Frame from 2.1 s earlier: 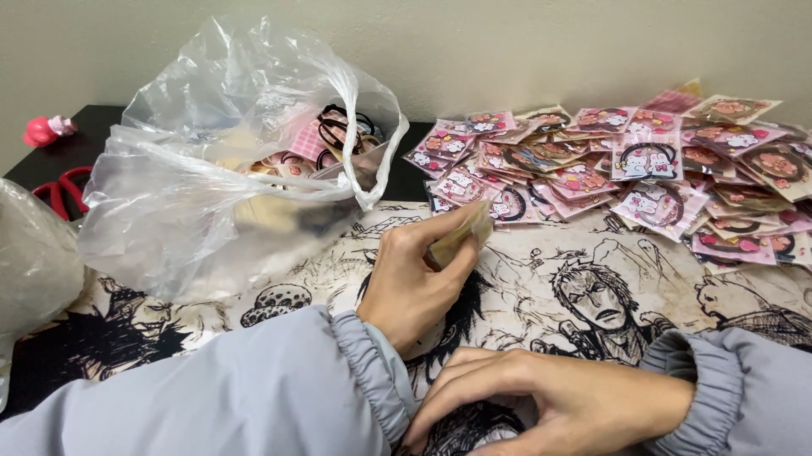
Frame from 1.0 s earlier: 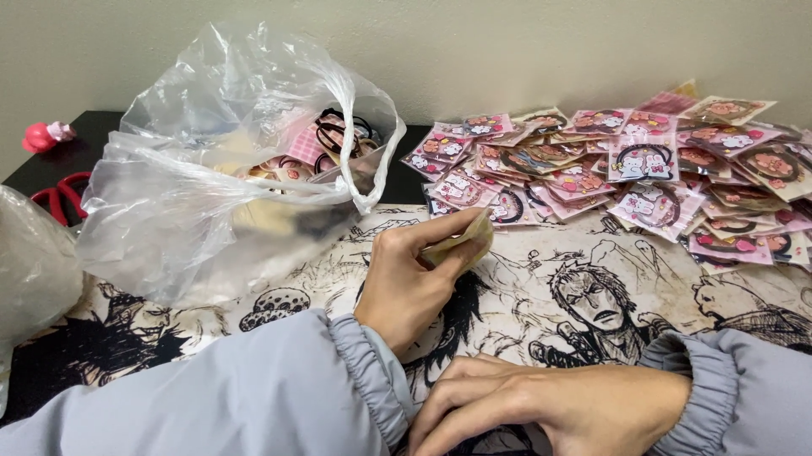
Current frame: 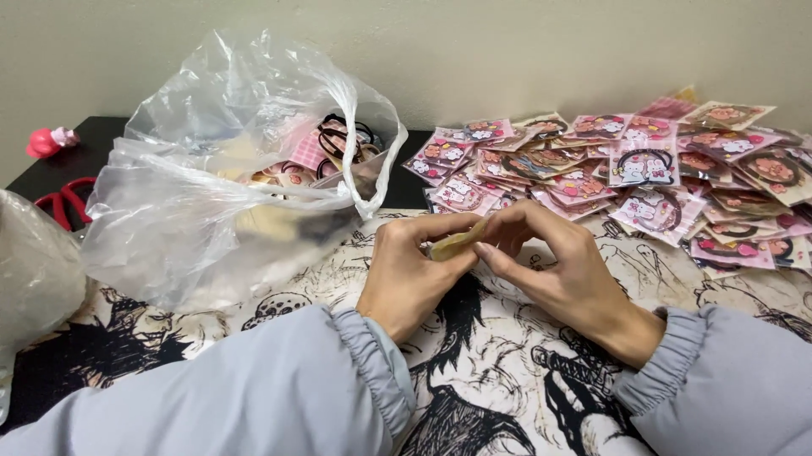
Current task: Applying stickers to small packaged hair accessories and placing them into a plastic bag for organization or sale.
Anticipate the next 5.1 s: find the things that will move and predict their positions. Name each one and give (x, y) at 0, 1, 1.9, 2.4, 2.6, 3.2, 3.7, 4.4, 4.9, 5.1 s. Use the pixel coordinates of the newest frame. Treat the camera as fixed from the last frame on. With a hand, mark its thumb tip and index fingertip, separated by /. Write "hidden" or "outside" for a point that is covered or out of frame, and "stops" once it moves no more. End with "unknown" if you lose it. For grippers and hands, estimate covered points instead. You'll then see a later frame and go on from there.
left hand: (484, 254)/(484, 217) (467, 240)/(481, 219) (469, 237)/(482, 207) (479, 249)/(481, 218) (484, 253)/(484, 221) (465, 246)/(483, 217) (481, 238)/(489, 213) (484, 248)/(491, 229) (474, 243)/(482, 205) (472, 250)/(486, 213)
right hand: (481, 259)/(482, 234) (475, 276)/(474, 223) outside outside (447, 393)/(430, 388) (445, 437)/(420, 424) outside outside outside outside

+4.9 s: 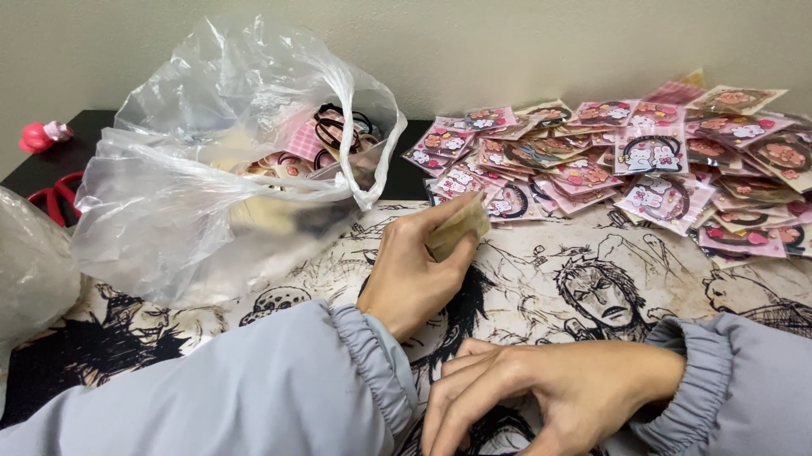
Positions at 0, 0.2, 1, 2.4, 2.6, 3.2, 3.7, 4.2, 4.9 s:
yellow checkered hair-tie packet: (459, 224) (462, 229) (459, 239) (458, 234) (458, 232) (453, 231) (467, 232) (502, 213) (502, 216)
left hand: (476, 235)/(484, 195) (474, 242)/(488, 203) (486, 255)/(488, 222) (514, 241)/(492, 244) (508, 237)/(498, 233) (499, 237)/(492, 213) (505, 253)/(496, 208) (482, 233)/(461, 192) (490, 231)/(469, 187)
right hand: outside outside outside outside outside (491, 270)/(476, 256) (497, 245)/(491, 225) (570, 181)/(555, 194) (532, 210)/(516, 207)

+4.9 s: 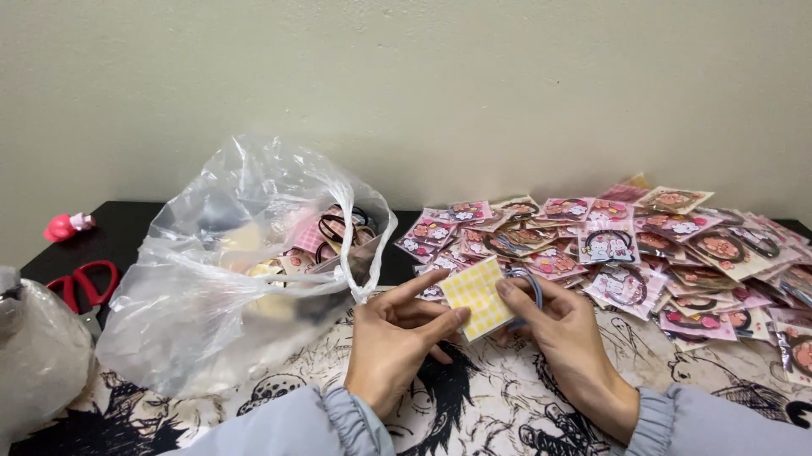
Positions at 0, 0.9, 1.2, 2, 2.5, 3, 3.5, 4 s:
yellow checkered hair-tie packet: (480, 299) (352, 279) (314, 250) (285, 260) stops
yellow checkered hair-tie packet: (520, 241) (520, 241) (520, 241) (520, 241) (520, 241) (520, 241) (527, 245) (469, 298)
left hand: (469, 314)/(451, 272) (329, 286)/(276, 251) (273, 302)/(272, 257) outside outside outside outside outside
right hand: (506, 292)/(494, 289) (372, 259)/(372, 248) (310, 216)/(311, 213) (410, 307)/(403, 296) (514, 314)/(507, 274) (510, 310)/(506, 262) (516, 298)/(513, 249) (499, 317)/(486, 276)

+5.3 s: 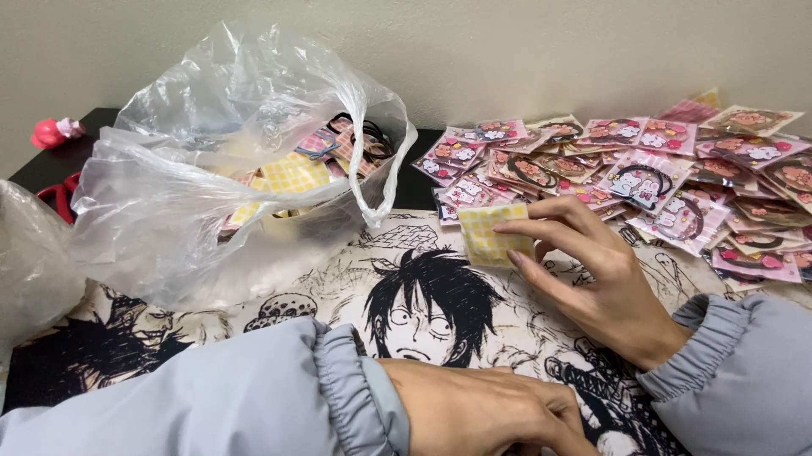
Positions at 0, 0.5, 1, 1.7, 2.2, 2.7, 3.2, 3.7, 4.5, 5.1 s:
yellow checkered hair-tie packet: (495, 234) (498, 236) (523, 213) (502, 251) (501, 241) (498, 236) (496, 223) (504, 242) (485, 225) (488, 230)
left hand: outside outside (559, 324)/(571, 313) (510, 255)/(508, 234) (507, 258)/(502, 235) (508, 251)/(509, 234) (510, 244)/(512, 234) (518, 260)/(523, 242) (487, 247)/(498, 229) (503, 248)/(498, 231)
right hand: (520, 262)/(501, 226) (515, 272)/(497, 232) (538, 241)/(522, 211) (527, 255)/(507, 235) (534, 251)/(539, 193) (533, 250)/(547, 197) (526, 261)/(528, 211) (524, 265)/(523, 216) (515, 283)/(501, 256) outside

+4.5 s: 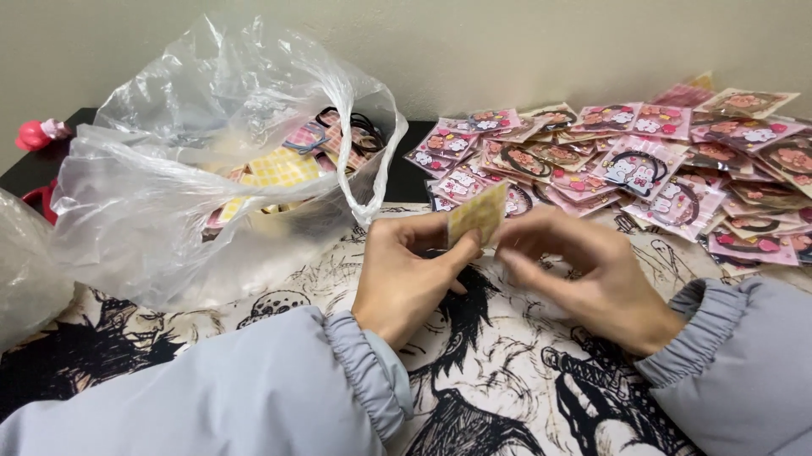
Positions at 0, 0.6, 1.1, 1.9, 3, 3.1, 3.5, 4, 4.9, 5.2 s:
yellow checkered hair-tie packet: (477, 215) (479, 221) (472, 227) (471, 227) (462, 234) (459, 235) (461, 237) stops
left hand: (479, 237)/(489, 219) (494, 238)/(490, 220) (489, 240)/(497, 217) (493, 236)/(498, 218) (486, 237)/(500, 212) (486, 236)/(501, 214) (486, 246)/(499, 221) (489, 249)/(499, 223) (496, 245)/(501, 220) (487, 244)/(502, 224)
right hand: (508, 273)/(493, 246) (525, 447)/outside outside outside outside outside outside outside outside outside

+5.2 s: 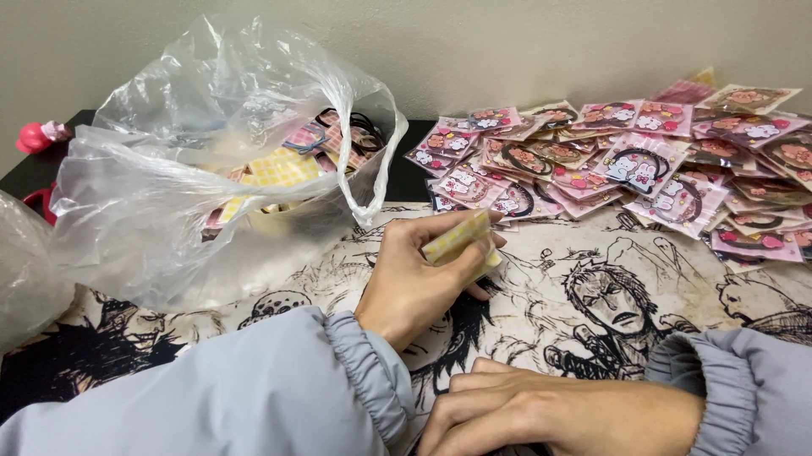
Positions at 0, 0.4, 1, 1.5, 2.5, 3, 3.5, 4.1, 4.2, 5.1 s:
left hand: (485, 243)/(500, 223) (504, 262)/(502, 224) (494, 249)/(506, 218) (502, 266)/(507, 226) (496, 242)/(506, 231) (489, 250)/(496, 243) (505, 248)/(512, 241) (503, 246)/(510, 245) (502, 250)/(510, 248) (498, 229)/(499, 223)
right hand: outside outside outside outside (498, 452)/outside (466, 368)/(441, 364) outside (512, 452)/outside (508, 447)/outside (506, 272)/(487, 254)

